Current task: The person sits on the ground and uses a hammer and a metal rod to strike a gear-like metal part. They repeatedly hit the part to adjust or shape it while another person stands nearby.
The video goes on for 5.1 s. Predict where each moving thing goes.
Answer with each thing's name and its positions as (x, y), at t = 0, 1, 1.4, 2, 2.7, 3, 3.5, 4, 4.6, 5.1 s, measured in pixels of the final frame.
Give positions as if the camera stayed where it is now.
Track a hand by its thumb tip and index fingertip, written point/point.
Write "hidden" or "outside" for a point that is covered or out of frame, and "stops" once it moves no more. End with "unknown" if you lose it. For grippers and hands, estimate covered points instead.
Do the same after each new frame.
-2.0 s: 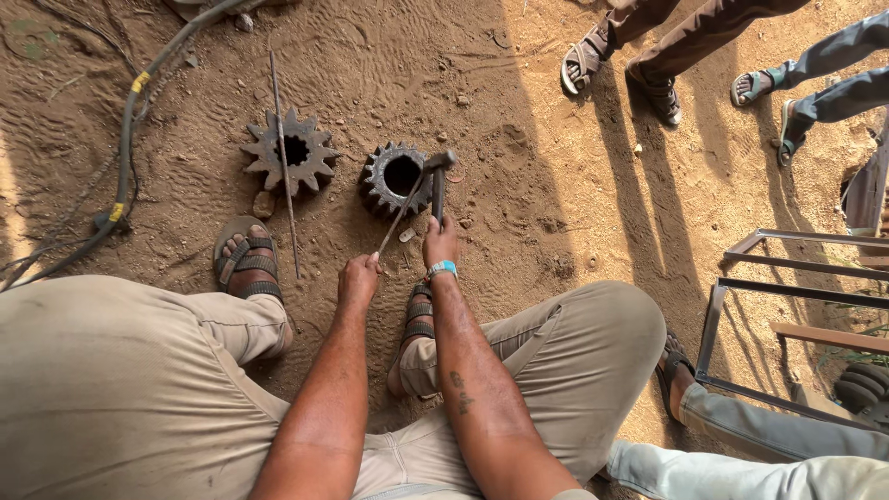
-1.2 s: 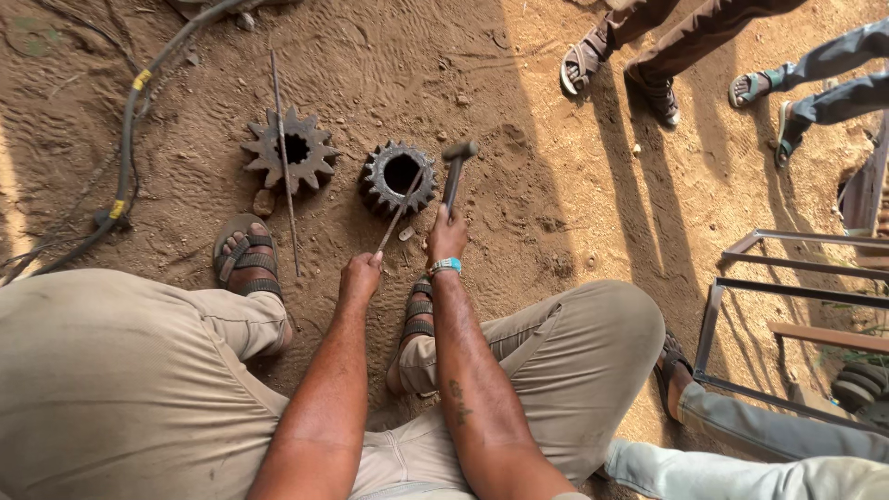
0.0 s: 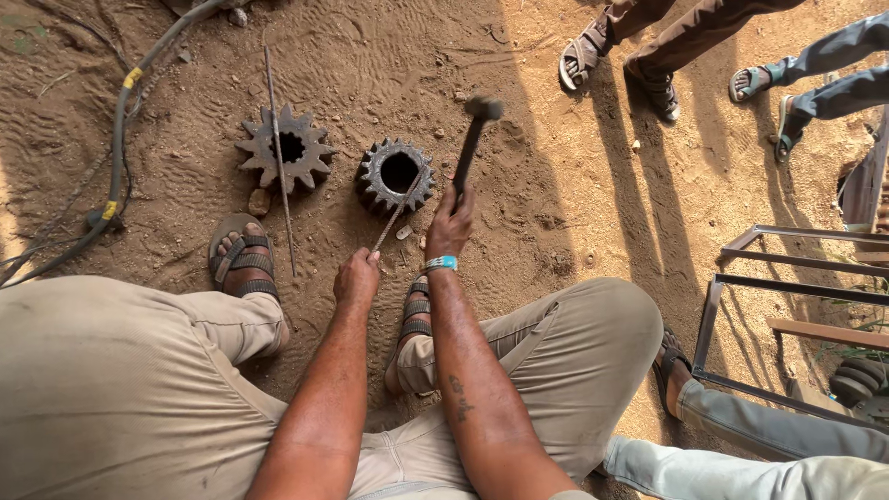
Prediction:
hammer: (469, 146) (458, 164) (439, 193) (455, 182) (437, 186) (440, 197) (440, 202) (434, 196) (408, 203) (407, 200)
thin metal rod: (385, 231) (389, 228) (389, 229) (392, 229) (392, 230) (385, 221) (389, 164) (401, 155) (335, 203) (311, 165)
left hand: (376, 254)/(368, 246) (378, 255)/(374, 253) (380, 253)/(383, 260) (386, 241)/(379, 243) (383, 244)/(386, 259) (380, 229)/(381, 247) (387, 198)/(396, 210) (401, 186)/(408, 192) (350, 223)/(341, 216) (326, 189)/(304, 160)
right hand: (450, 192)/(453, 187) (446, 201)/(446, 201) (432, 218)/(435, 218) (442, 209)/(447, 207) (430, 215)/(436, 211) (429, 211)/(424, 220) (425, 219)/(424, 220) (420, 215)/(423, 217) (397, 224)/(398, 230) (396, 224)/(396, 229)

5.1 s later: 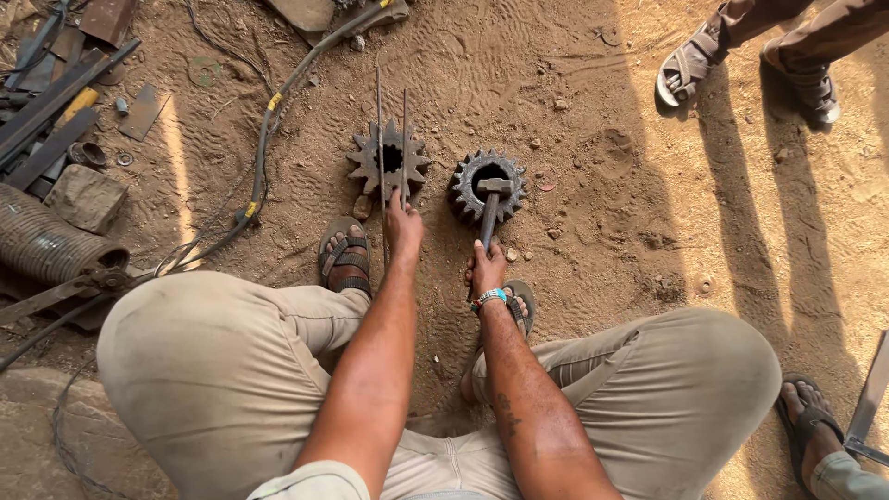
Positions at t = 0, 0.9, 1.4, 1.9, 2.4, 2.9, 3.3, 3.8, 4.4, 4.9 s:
hammer: (489, 214) (489, 211) (488, 212) (490, 214) (531, 227) (544, 243) (526, 241) (525, 227) (519, 219) (518, 221)
thin metal rod: (404, 178) (397, 159) (395, 178) stops
thin metal rod: (381, 167) (381, 167) (379, 166) (376, 168) (472, 203) (476, 219) (474, 242) (474, 241) (464, 246) (466, 247)
left hand: (412, 202)/(395, 176) (407, 190)/(405, 165) (391, 208)/(373, 200) (383, 215)/(384, 227) (461, 249)/(466, 269) (464, 269)/(467, 281) (462, 289)/(460, 304) (479, 281)/(472, 300) (469, 255)/(466, 265) (466, 260)/(469, 275)
right hand: (476, 237)/(477, 242) (475, 238)/(476, 244) (471, 235)/(474, 242) (474, 232)/(476, 241) (511, 236)/(503, 246) (527, 247)/(518, 259) (516, 250)/(502, 259) (511, 242)/(500, 249) (503, 239)/(498, 244) (502, 239)/(494, 246)

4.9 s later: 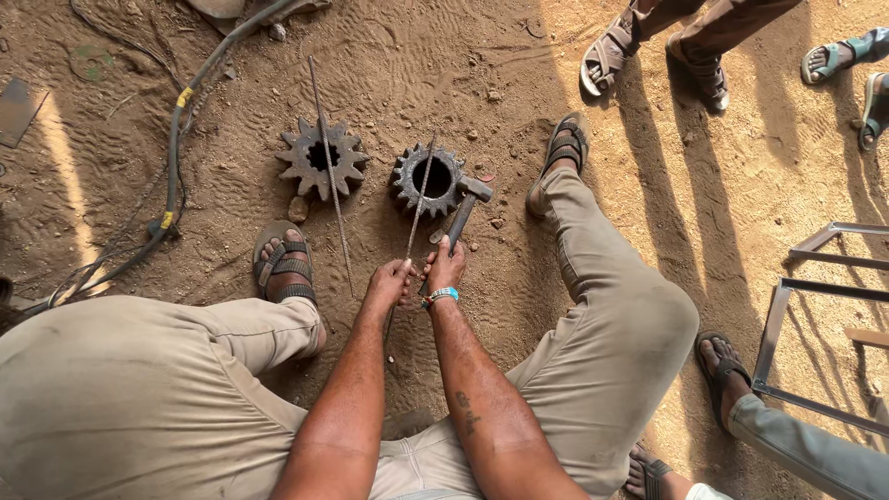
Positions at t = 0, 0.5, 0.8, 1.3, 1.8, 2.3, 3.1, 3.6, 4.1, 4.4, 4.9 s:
thin metal rod: (332, 176) (332, 176) (332, 176) (332, 176) (332, 176) (332, 176) (330, 159) (331, 152) (317, 157) (310, 151) (305, 160)
thin metal rod: (411, 243) (418, 256) (415, 265) (417, 263) (416, 267) (390, 263) (337, 246) (295, 224) (263, 215) (294, 210) (344, 215)
left hand: (413, 256)/(418, 271) (418, 284)/(411, 258) (417, 281)/(407, 261) (411, 280)/(407, 271) (413, 273)/(410, 280) (389, 271)/(390, 273) (348, 280)/(327, 256) (302, 245)/(294, 233) (279, 232)/(265, 221) (308, 230)/(290, 219) (351, 220)/(346, 226)
right hand: (447, 233)/(440, 240) (445, 229)/(442, 235) (452, 231)/(451, 236) (460, 232)/(455, 240) (449, 237)/(460, 240) (453, 239)/(457, 243) (451, 239)/(452, 244) (457, 235)/(457, 237) stops

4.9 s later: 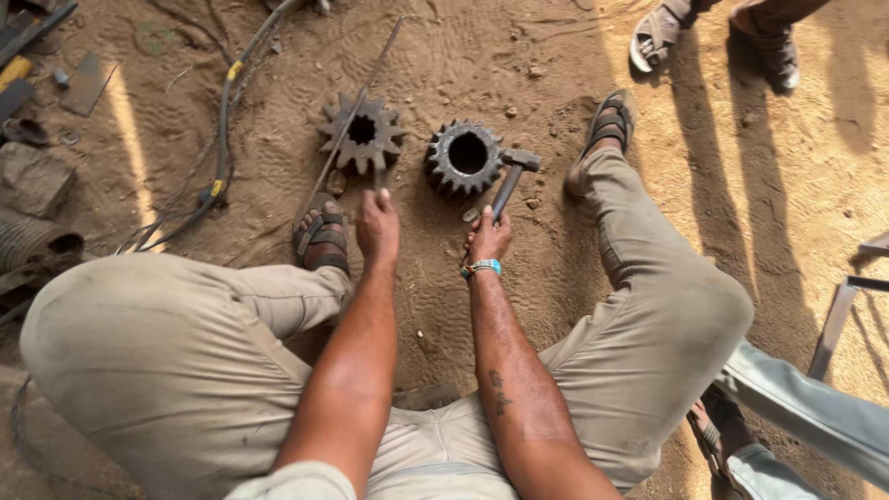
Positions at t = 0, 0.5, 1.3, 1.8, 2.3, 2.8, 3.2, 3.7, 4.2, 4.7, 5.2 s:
hammer: (507, 186) (508, 189) (553, 127) (516, 152) (581, 138) (556, 126) (509, 179) (539, 159) (610, 126) (561, 124) (510, 186)
thin metal rod: (379, 187) (439, 237) stops
left hand: (386, 191)/(381, 197) (435, 242)/(432, 249) (436, 243)/(432, 254) (432, 249)/(429, 260) (432, 247)/(429, 259) (433, 252)/(429, 261) (431, 252)/(427, 263) (433, 250)/(428, 265) (434, 253)/(428, 265) (433, 248)/(428, 269) (438, 236)/(429, 256)
right hand: (489, 206)/(486, 210) (495, 207)/(490, 213) (528, 167)/(537, 167) (505, 186)/(505, 197) (538, 176)/(539, 175) (536, 170)/(533, 176) (500, 200)/(504, 217) (521, 192)/(526, 177) (563, 171)/(547, 174) (544, 172)/(527, 186) (509, 205)/(499, 227)

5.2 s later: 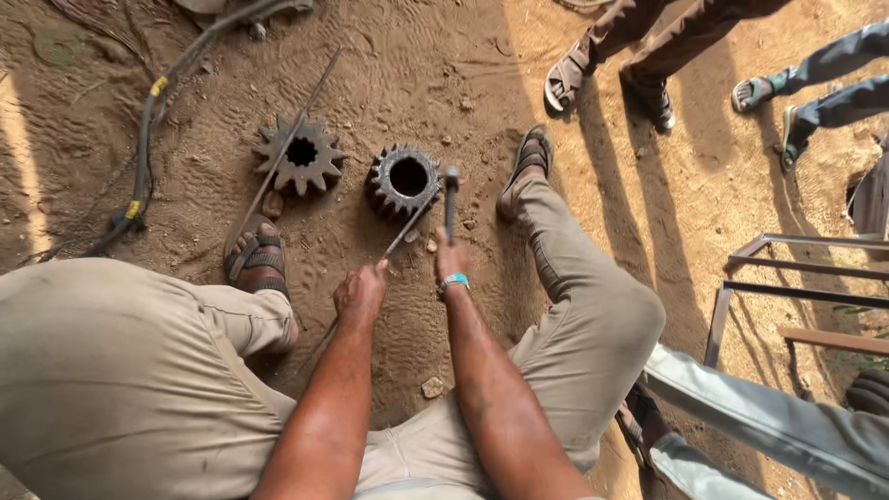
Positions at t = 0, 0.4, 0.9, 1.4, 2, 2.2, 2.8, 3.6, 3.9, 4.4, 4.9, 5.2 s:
hammer: (450, 206) (502, 168) (453, 210) (451, 211) (477, 172) (475, 182) (479, 176) (446, 194) (509, 159) (470, 167) (443, 196) (530, 135)
left hand: (383, 253)/(373, 274) (378, 259)/(374, 284) stops
right hand: (450, 223)/(441, 244) (490, 196)/(470, 215) (447, 226)/(438, 250) (451, 222)/(434, 246) (466, 202)/(448, 222) (461, 206)/(448, 229) (465, 205)/(457, 209) (445, 214)/(434, 241) (490, 195)/(468, 213) (471, 196)/(457, 219) (446, 213)/(432, 240) (515, 178)/(488, 192)

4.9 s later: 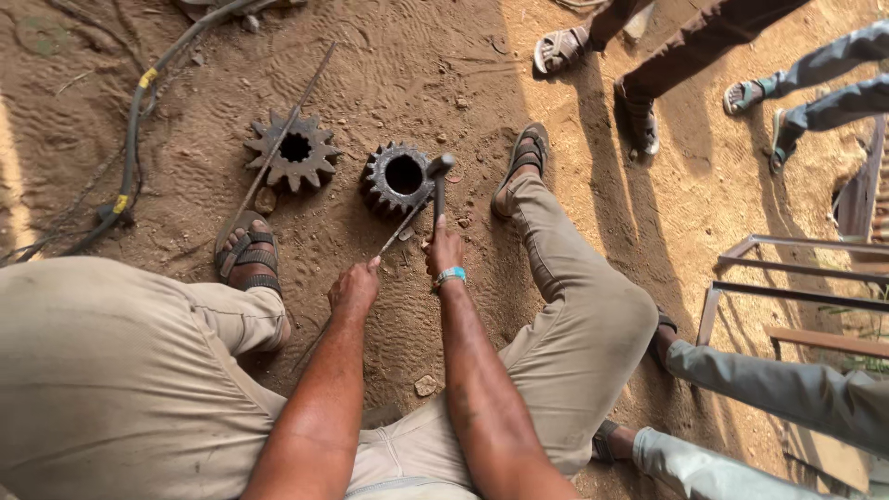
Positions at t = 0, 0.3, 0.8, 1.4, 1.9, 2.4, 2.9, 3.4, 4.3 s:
hammer: (439, 194) (528, 136) (506, 162) (450, 177) (436, 200) (505, 151) (441, 196) (465, 188) (508, 146)
right hand: (442, 212)/(427, 238) (512, 179)/(485, 192) (495, 196)/(470, 209) (453, 197)/(455, 202) (434, 217)/(426, 245) (499, 186)/(473, 204) (443, 214)/(433, 243) (466, 208)/(444, 232) (490, 186)/(470, 202)

